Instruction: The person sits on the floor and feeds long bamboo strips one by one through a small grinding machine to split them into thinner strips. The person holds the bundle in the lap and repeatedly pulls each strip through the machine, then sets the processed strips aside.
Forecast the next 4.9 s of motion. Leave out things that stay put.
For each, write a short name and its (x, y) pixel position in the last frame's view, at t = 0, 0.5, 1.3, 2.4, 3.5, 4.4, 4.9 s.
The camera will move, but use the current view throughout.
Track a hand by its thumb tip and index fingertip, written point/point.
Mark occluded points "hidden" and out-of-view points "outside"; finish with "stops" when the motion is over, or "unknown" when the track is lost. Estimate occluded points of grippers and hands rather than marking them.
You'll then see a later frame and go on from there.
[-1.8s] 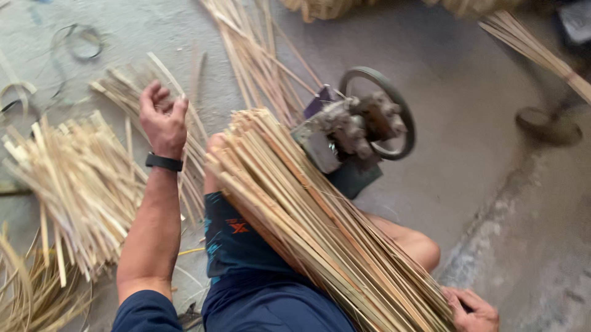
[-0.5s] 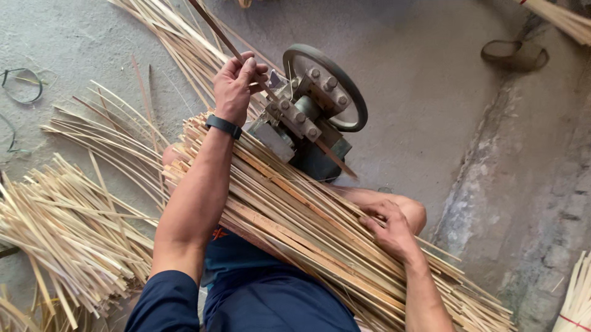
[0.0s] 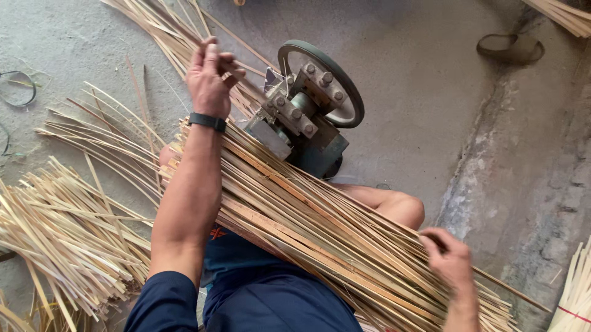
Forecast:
large bundle of bamboo strips: (319, 235) (319, 235) (319, 235) (319, 235) (334, 244) stops
small bunch of split bamboo strips: (214, 60) (207, 51) (215, 53) (222, 65) (182, 71) (167, 38) (180, 39)
bamboo strip: (452, 256) (412, 223) (328, 149) hidden hidden hidden hidden
bamboo strip: hidden hidden hidden hidden hidden (412, 207) (383, 192)
left hand: (212, 48)/(215, 39) (212, 48)/(224, 51) (254, 63)/(245, 57) (209, 44)/(222, 41) (200, 106)/(210, 119) (182, 46)/(200, 56) (209, 55)/(211, 63)
right hand: (423, 242)/(420, 235) (443, 243)/(444, 239) (394, 215)/(398, 208) (365, 225)/(363, 215) (342, 224)/(340, 210) (380, 195)/(378, 181) (351, 172)/(352, 161)

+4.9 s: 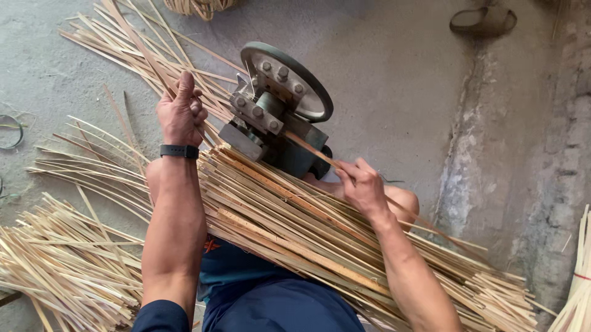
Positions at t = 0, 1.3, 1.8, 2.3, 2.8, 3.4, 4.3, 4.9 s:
small bunch of split bamboo strips: (152, 63) (160, 55) (166, 69) (185, 70) (179, 73) (164, 69) (187, 69) (184, 66)
bamboo strip: hidden (364, 218) (371, 195) (299, 148) (204, 79) hidden hidden hidden
bamboo strip: hidden hidden hidden hidden hidden (398, 210) (312, 156) (213, 80)
left hand: (182, 74)/(186, 82) (177, 53)/(187, 59) (174, 67)/(183, 77) (207, 72)/(211, 78) (195, 68)/(201, 72) (185, 70)/(192, 75) (211, 75)/(217, 78) (203, 65)/(210, 74)
right hand: (336, 169)/(336, 158) (361, 223)/(360, 219) (379, 203)/(379, 197) (353, 196)/(359, 184) (347, 227)/(346, 222) (379, 199)/(380, 193) (329, 191)/(332, 185) (372, 225)/(365, 212)

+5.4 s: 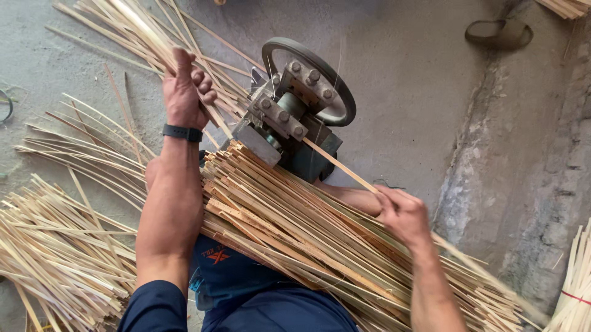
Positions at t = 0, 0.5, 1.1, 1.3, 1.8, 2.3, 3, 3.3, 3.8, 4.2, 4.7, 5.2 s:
small bunch of split bamboo strips: (162, 51) (198, 55) (181, 47) (161, 49) (191, 55) (193, 52) (179, 57) (202, 58) (196, 52) (183, 54) (149, 52) (194, 53)
bamboo strip: (406, 217) (313, 146) (220, 72) hidden hidden hidden hidden hidden hidden hidden hidden hidden
bamboo strip: hidden hidden (423, 227) (409, 216) (299, 129) hidden hidden hidden hidden hidden hidden hidden
bamboo strip: hidden hidden hidden hidden hidden hidden (382, 199) (306, 138) (212, 56) (211, 65) hidden hidden
bamboo strip: hidden hidden hidden hidden hidden hidden hidden hidden hidden (400, 220) (426, 221) (386, 197)
left hand: (175, 53)/(191, 62) (219, 58)/(225, 65) (194, 47)/(207, 53) (164, 47)/(186, 51) (209, 52)/(212, 55) (211, 50)/(215, 54) (200, 59)/(202, 61) (223, 59)/(223, 59) (216, 51)/(221, 52) (197, 50)/(206, 56) (168, 55)/(179, 56) (220, 63)/(219, 67)
right hand: (377, 195)/(375, 186) (336, 212)/(337, 203) (401, 207)/(397, 205) (383, 193)/(381, 191) (336, 214)/(340, 204) (352, 223)/(349, 217) (368, 188)/(367, 184) (342, 217)/(343, 208) (346, 228)/(349, 216) (403, 226)/(399, 216) (415, 214)/(415, 206) (374, 190)/(373, 186)

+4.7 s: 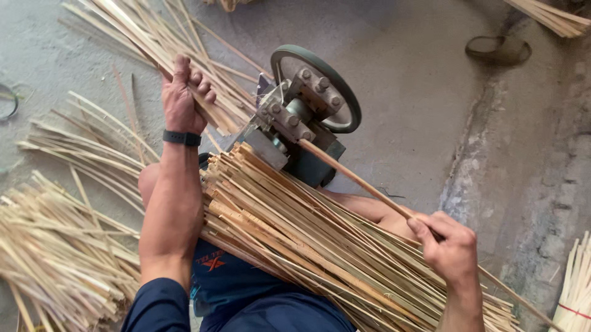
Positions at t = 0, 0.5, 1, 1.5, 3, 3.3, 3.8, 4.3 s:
small bunch of split bamboo strips: (157, 55) (201, 58) (211, 60) (201, 55) (206, 58) (195, 54) (172, 54) (180, 51)
bamboo strip: (425, 229) (385, 204) (275, 109) (233, 73) hidden hidden hidden hidden
bamboo strip: hidden hidden hidden (417, 234) (230, 69) hidden hidden hidden
bamboo strip: hidden hidden hidden hidden hidden hidden (436, 220) (402, 217)
left hand: (176, 58)/(186, 60) (226, 68)/(225, 71) (235, 60)/(237, 64) (214, 49)/(221, 57) (229, 63)/(230, 58) (217, 55)/(218, 53) (191, 47)/(195, 55) (203, 54)/(200, 54)
right hand: (414, 221)/(415, 214) (373, 197)/(373, 192) (345, 218)/(344, 214) (418, 228)/(411, 227) (346, 232)/(347, 227) (358, 241)/(360, 234) (440, 223)/(441, 215) (387, 203)/(385, 198)

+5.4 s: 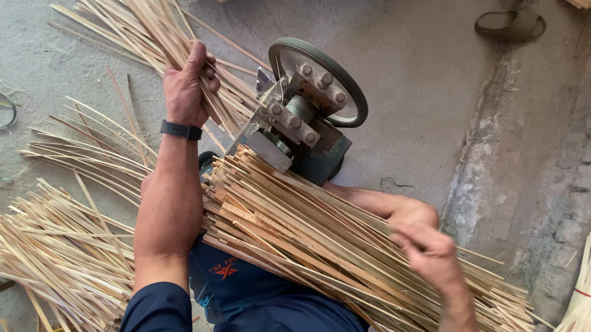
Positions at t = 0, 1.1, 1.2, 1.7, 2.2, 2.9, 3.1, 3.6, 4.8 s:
small bunch of split bamboo strips: (177, 51) (193, 50) (192, 50) (165, 46) (180, 50) (197, 53) (194, 51) (155, 48) (185, 51)
bamboo strip: (411, 242) (259, 87) (232, 62) hidden hidden hidden hidden hidden hidden
bamboo strip: hidden hidden hidden (437, 218) (415, 214) (248, 77) (218, 54) hidden hidden
bamboo strip: hidden hidden hidden hidden hidden hidden hidden (442, 226) (198, 48)
left hand: (195, 45)/(199, 48) (219, 53)/(213, 49) (219, 51)/(214, 50) (182, 40)/(184, 44) (211, 55)/(198, 43) (220, 51)/(219, 51) (218, 48)/(216, 46) (169, 38)/(167, 36) (207, 49)/(208, 43)
right hand: (392, 238)/(392, 228) (348, 241)/(349, 234) (352, 239)/(352, 233) (421, 212)/(420, 201) (386, 197)/(385, 188) (354, 220)/(355, 214) (347, 226)/(349, 219) (410, 209)/(413, 200) (390, 225)/(389, 222)

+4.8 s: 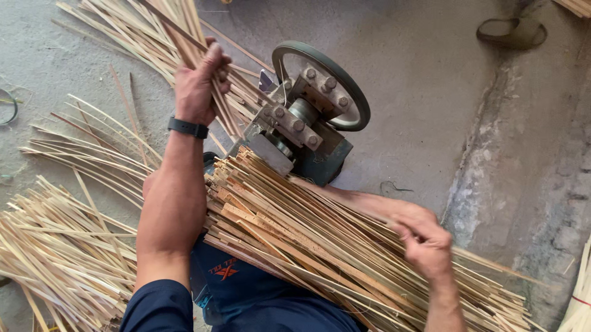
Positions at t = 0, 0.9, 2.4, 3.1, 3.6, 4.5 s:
small bunch of split bamboo strips: (191, 51) (202, 53) (200, 53) (177, 41) (157, 40) (175, 43)
bamboo strip: (411, 231) (273, 103) hidden hidden hidden hidden
bamboo strip: hidden hidden hidden (438, 232) (384, 199) hidden
left hand: (213, 49)/(213, 43) (230, 56)/(226, 52) (229, 57)/(220, 43) (190, 29)/(193, 37) (180, 34)/(175, 27) (193, 33)/(195, 27)
right hand: (393, 226)/(392, 223) (355, 216)/(356, 211) (350, 216)/(352, 209) (423, 226)/(425, 215) (378, 203)/(384, 195) (361, 228)/(364, 220)

